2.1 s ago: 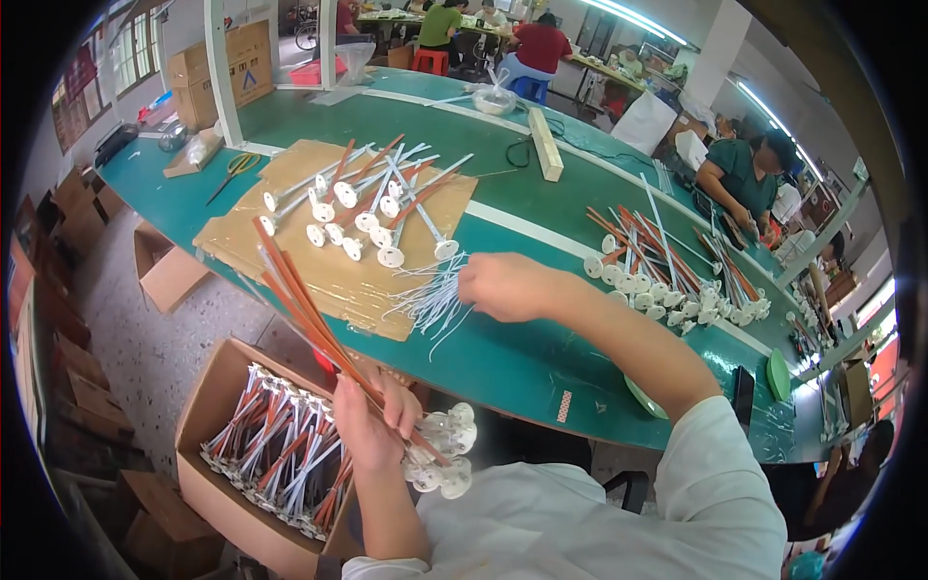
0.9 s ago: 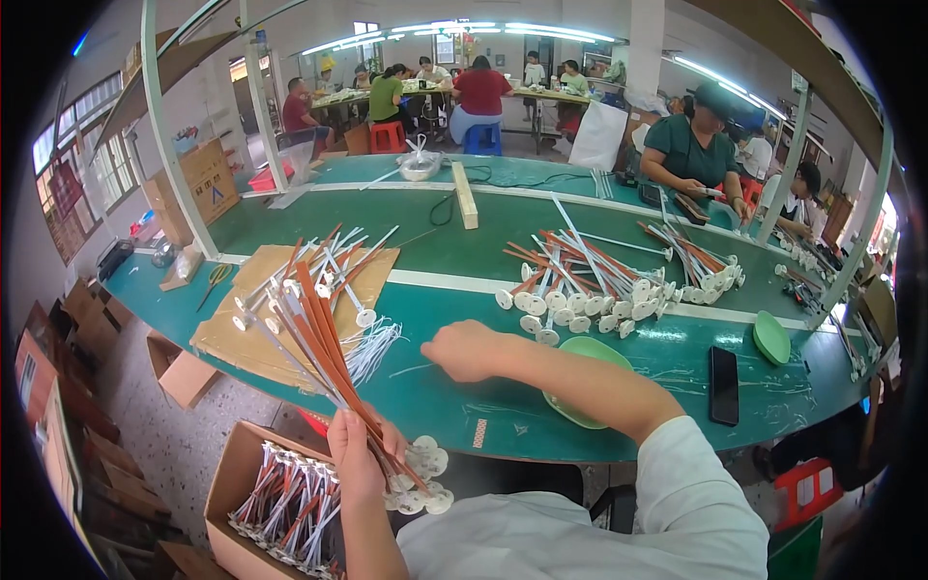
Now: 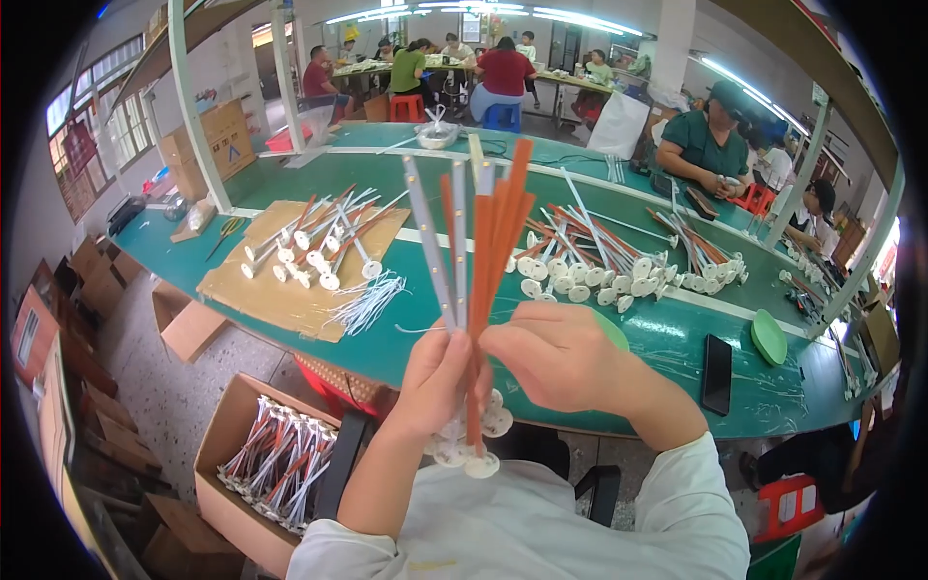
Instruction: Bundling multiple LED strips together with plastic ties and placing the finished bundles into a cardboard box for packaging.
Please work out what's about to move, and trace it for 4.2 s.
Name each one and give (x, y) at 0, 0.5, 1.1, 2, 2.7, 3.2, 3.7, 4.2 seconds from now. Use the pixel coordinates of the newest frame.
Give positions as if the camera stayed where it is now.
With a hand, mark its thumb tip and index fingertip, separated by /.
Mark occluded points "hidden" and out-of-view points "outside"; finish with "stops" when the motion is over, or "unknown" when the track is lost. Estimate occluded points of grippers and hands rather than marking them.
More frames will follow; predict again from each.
bundle of orange and silver LED strips: (470, 333) (458, 315) (446, 321) (430, 260) (447, 257) (459, 268) (446, 286) (448, 303)
white plastic tie: (432, 332) hidden hidden hidden hidden hidden (454, 258) (454, 301)
left hand: (458, 329)/(486, 333) (459, 324)/(461, 327) (450, 322)/(461, 316) (408, 225)/(442, 232) (432, 229)/(455, 226) (458, 247)/(468, 250) (431, 261)/(459, 283) (432, 284)/(464, 307)
right hand: (499, 358)/(487, 343) (477, 341)/(444, 317) (456, 339)/(444, 327) (437, 234)/(428, 232) (457, 230)/(445, 230) (473, 246)/(476, 208) (483, 247)/(481, 232) (482, 316)/(479, 306)

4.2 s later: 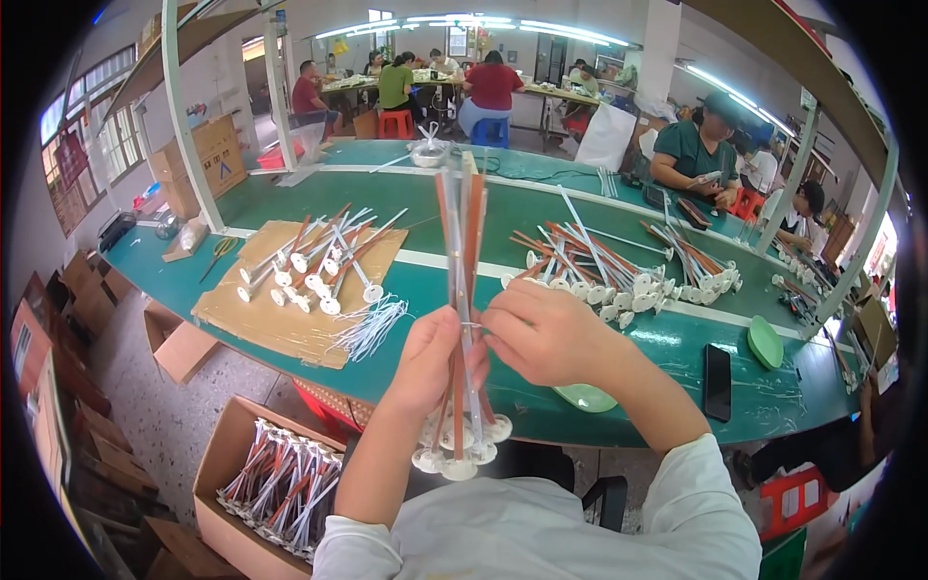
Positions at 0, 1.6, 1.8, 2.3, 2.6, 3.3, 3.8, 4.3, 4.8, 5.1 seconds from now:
bundle of orange and silver LED strips: (464, 326) (452, 436) (458, 442) (454, 430) (454, 435) (435, 423) (432, 416) stops
white plastic tie: (470, 325) hidden hidden (463, 440) (459, 438) (450, 432) (444, 429) (443, 430) (442, 430) (437, 435)
left hand: (448, 308)/(480, 330) (448, 448)/(464, 440) (458, 452)/(471, 444) (454, 445)/(461, 432) (455, 450)/(463, 438) (439, 423)/(441, 422) (436, 419)/(437, 418) (429, 422)/(433, 427) (432, 419)/(438, 409) (432, 415)/(441, 408)
right hand: (498, 338)/(496, 329) (476, 456)/(467, 446) (474, 468)/(472, 466) (491, 436)/(478, 421) (478, 455)/(463, 446) (460, 442)/(452, 435) (461, 421)/(453, 405) (440, 441)/(436, 435) (451, 420)/(441, 407) (454, 431)/(447, 423)

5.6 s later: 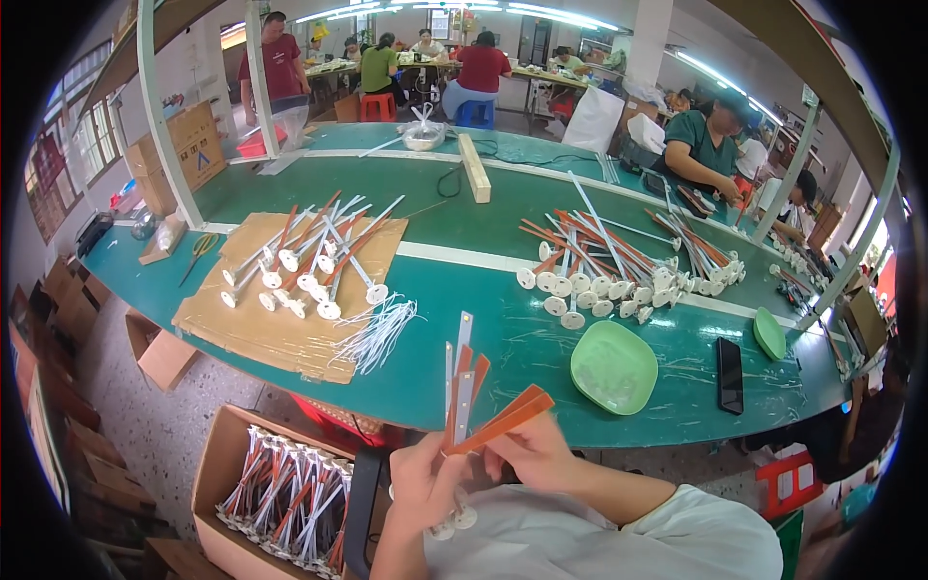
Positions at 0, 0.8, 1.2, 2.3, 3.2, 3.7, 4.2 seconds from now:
bundle of orange and silver LED strips: (455, 447) (472, 447) (425, 447) (192, 480) (247, 469) (235, 462) (235, 462)
left hand: (456, 448)/(464, 446) (469, 452)/(467, 443) (444, 458)/(461, 431) (164, 477)/(175, 472) (240, 480)/(248, 470) (276, 454)/(286, 461) (287, 310)/(287, 328)
right hand: (477, 445)/(464, 450) (484, 457)/(481, 449) (467, 468)/(463, 455) (346, 475)/(342, 465) (330, 467)/(323, 466) (350, 484)/(338, 474) (372, 479)/(362, 475)

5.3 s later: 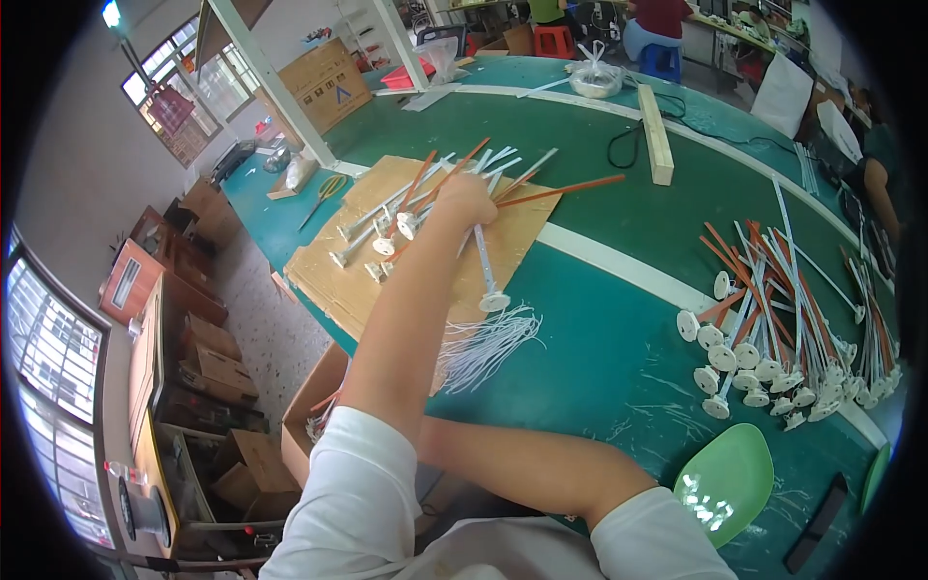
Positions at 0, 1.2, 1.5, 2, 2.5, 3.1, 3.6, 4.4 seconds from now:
bundle of orange and silver LED strips: (464, 215) (426, 143) (521, 206) (660, 334) (651, 344) (630, 333) (672, 354) (678, 322)
silver LED strip with white base: hidden hidden hidden hidden hidden hidden (565, 370) (599, 364)
left hand: (480, 218)/(475, 206) (438, 140)/(435, 136) (555, 205)/(556, 196) (693, 350)/(707, 320) (689, 335)/(695, 310) (657, 335)/(644, 297) (656, 374)/(653, 356) (564, 352)/(567, 344)
right hand: (391, 462)/(380, 453) (572, 309)/(584, 295) (607, 341)/(626, 290) (624, 412)/(628, 359) (589, 409)/(639, 331) (601, 408)/(623, 338) (630, 308)/(666, 289) (615, 359)/(637, 321)

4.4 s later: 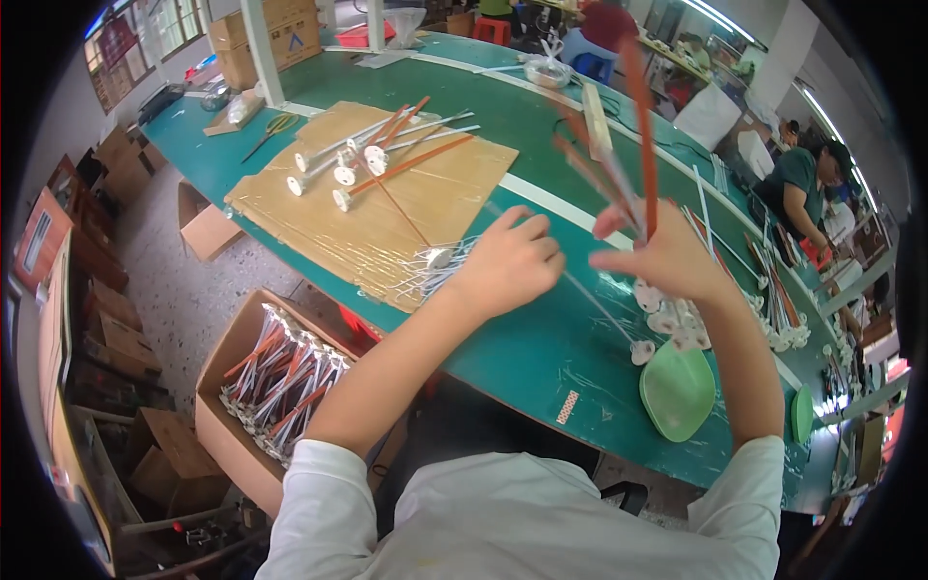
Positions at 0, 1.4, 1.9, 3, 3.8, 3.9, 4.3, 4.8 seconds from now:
bundle of orange and silver LED strips: (644, 232) (684, 233) (692, 253) (659, 245) (644, 253) (642, 251) (610, 258) (601, 256)
silver LED strip with white base: (568, 278) (403, 125) (485, 127) (548, 201) (608, 241) (607, 239) hidden hidden
orange LED strip with white base: (405, 213) (397, 187) (513, 184) (553, 252) (597, 283) (595, 280) (588, 266) (582, 268)
left hand: (537, 269)/(541, 262) (395, 149)/(392, 166) (493, 128)/(494, 139) (566, 215)/(551, 237) (624, 291)/(624, 268) (622, 289)/(619, 268) (609, 277)/(611, 259) (606, 275)/(603, 256)
right hand: (602, 255)/(613, 232) (649, 223)/(649, 233) (662, 233)/(658, 238) (665, 177)/(646, 210) (656, 218)/(621, 201) (649, 227)/(618, 207) (612, 289)/(619, 232) (600, 297)/(602, 272)

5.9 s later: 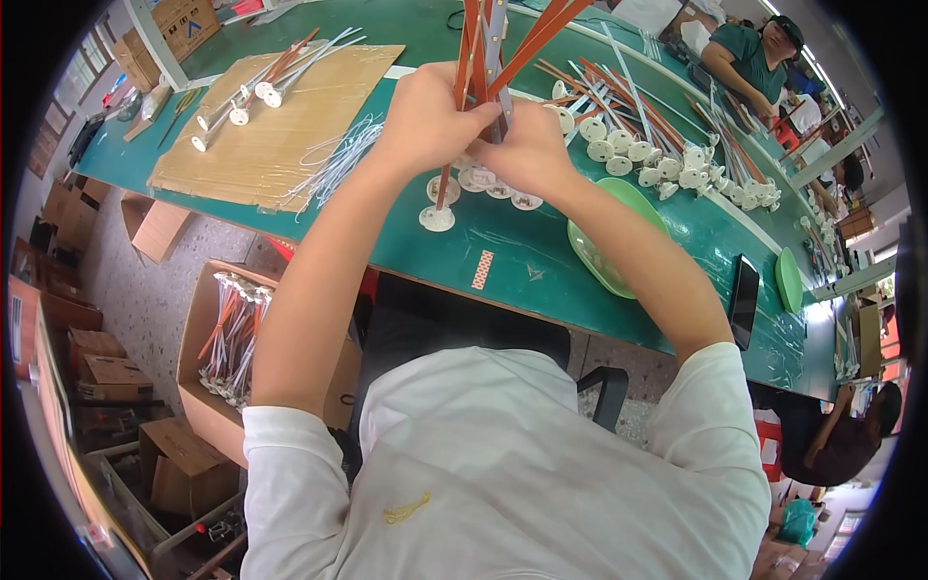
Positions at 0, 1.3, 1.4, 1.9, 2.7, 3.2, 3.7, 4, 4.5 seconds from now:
bundle of orange and silver LED strips: (486, 104) (482, 90) (489, 80) (484, 69) (507, 56) (480, 71) (499, 58) (515, 40) (570, 76)
silver LED strip with white base: hidden hidden hidden (281, 42) (309, 7) hidden hidden hidden hidden
left hand: (491, 108)/(487, 95) (512, 126)/(491, 100) (515, 129)/(491, 93) (460, 186)/(446, 118) (287, 71)/(284, 77) (510, 110)/(488, 52) outside outside (565, 96)/outside
right hand: (472, 143)/(483, 130) (441, 85)/(451, 45) (441, 49)/(450, 47) (443, 37)/(457, 35) (455, 60)/(471, 47) (433, 33)/(453, 18) outside (508, 79)/(500, 21) (544, 33)/(533, 54)

